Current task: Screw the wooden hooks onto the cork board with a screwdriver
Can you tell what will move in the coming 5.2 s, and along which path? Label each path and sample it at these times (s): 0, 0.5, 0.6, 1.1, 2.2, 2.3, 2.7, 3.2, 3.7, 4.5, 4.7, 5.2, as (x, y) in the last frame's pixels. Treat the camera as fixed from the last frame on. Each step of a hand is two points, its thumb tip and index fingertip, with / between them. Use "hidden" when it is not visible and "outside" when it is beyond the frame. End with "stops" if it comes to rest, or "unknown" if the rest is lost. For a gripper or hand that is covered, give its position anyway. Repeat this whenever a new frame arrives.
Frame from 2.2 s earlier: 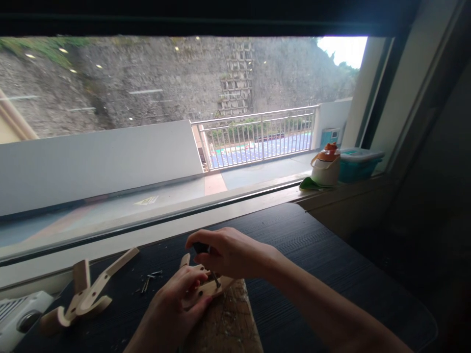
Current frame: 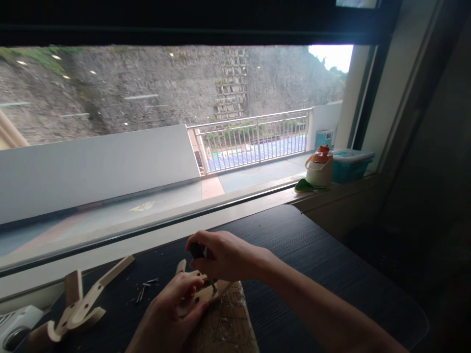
black-handled screwdriver: (202, 260) (203, 261) (203, 261) (203, 261) (204, 262) (204, 262) (204, 264) (205, 263) (204, 263) (206, 268) (207, 270) (207, 276)
curved wooden hook: (205, 293) (205, 294) (205, 294) (204, 294) (204, 295) (204, 295) (200, 299) (200, 299) (198, 316) stops
left hand: (201, 299)/(206, 286) (203, 297)/(206, 286) (203, 298)/(206, 286) (204, 298)/(206, 286) (206, 299)/(205, 287) (205, 300)/(206, 288) (186, 311)/(189, 277) (189, 310)/(190, 277) (150, 272)/(163, 275) (184, 290)/(185, 284) (202, 288)/(204, 284) (211, 279)/(212, 280)
right hand: (193, 268)/(186, 251) (194, 267)/(184, 256) (193, 269)/(185, 256) (194, 269)/(187, 253) (195, 271)/(188, 254) (195, 271)/(187, 254) (196, 271)/(189, 257) (196, 270)/(189, 256) (196, 271)/(190, 255) (195, 273)/(195, 260) (195, 264)/(195, 263) (195, 267)/(196, 273)

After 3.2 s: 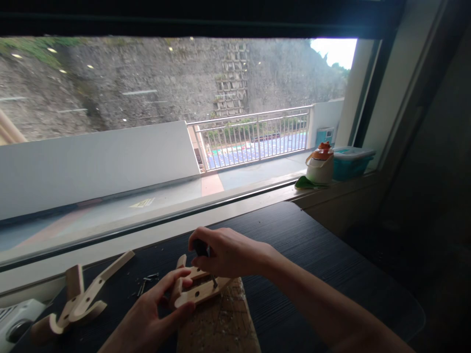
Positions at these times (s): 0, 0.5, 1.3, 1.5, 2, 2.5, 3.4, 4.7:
black-handled screwdriver: (205, 258) (204, 258) (207, 263) (207, 264) (208, 270) (209, 269) (209, 265) (206, 262)
curved wooden hook: (200, 292) (200, 309) stops
left hand: (189, 303)/(191, 271) (150, 267)/(163, 270) (185, 284)/(186, 278) (202, 282)/(204, 278) (211, 274)/(212, 275) (210, 269)/(211, 277) (186, 252)/(188, 248) (182, 277)/(187, 268)
right hand: (196, 264)/(190, 251) (196, 265)/(190, 250) (195, 268)/(196, 254) (195, 258)/(196, 258) (195, 261)/(197, 267) (195, 259)/(197, 263) (196, 252)/(200, 254) (199, 265)/(187, 252)

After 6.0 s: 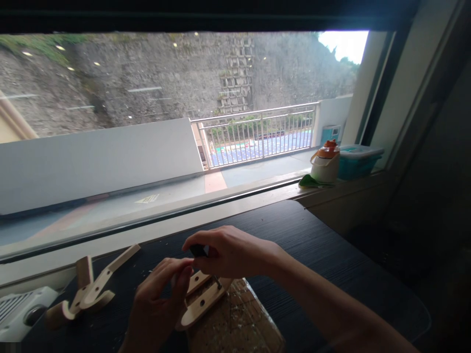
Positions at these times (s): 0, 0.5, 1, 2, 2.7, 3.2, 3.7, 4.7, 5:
right hand: (198, 263)/(184, 253) (199, 259)/(187, 250) (200, 260)/(191, 254) (200, 260)/(192, 257) (201, 256)/(189, 256) (202, 257)/(190, 252) (202, 261)/(190, 252) (205, 262)/(187, 251) (206, 259)/(187, 252)

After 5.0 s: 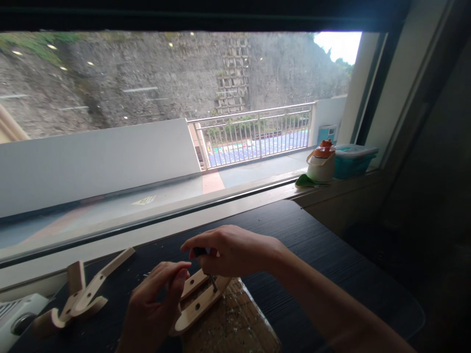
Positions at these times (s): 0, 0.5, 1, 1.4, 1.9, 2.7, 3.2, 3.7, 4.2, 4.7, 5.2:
right hand: (200, 262)/(181, 255) (196, 263)/(185, 259) (192, 268)/(186, 259) (193, 265)/(185, 260) (197, 265)/(184, 259) (189, 268)/(188, 267) (194, 257)/(190, 261) (192, 258)/(185, 258) (196, 259)/(184, 254) (200, 258)/(187, 250) (197, 260)/(188, 254)

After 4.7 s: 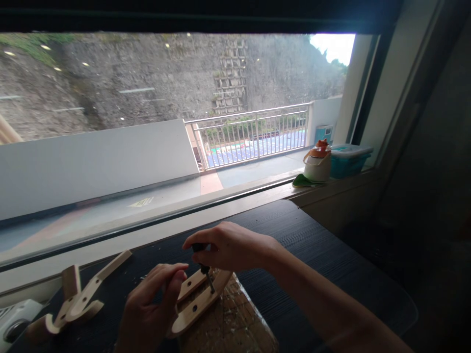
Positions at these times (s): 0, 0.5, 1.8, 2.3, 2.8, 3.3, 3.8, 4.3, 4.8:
right hand: (196, 260)/(184, 251) (194, 262)/(185, 256) (191, 269)/(184, 269) (196, 267)/(181, 266) (197, 259)/(184, 253) (195, 259)/(188, 251) (196, 261)/(191, 257) (200, 261)/(182, 253) (197, 261)/(187, 256)

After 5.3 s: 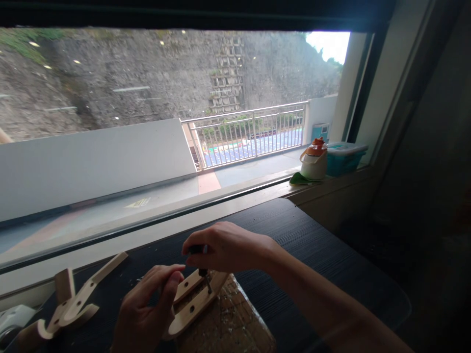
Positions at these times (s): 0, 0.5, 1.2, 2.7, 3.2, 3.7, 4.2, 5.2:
right hand: (191, 262)/(185, 258) (189, 264)/(179, 260) (187, 268)/(182, 262) (194, 261)/(184, 257) (193, 260)/(189, 256) (189, 263)/(186, 264) (188, 266)/(185, 261) (188, 274)/(178, 268)

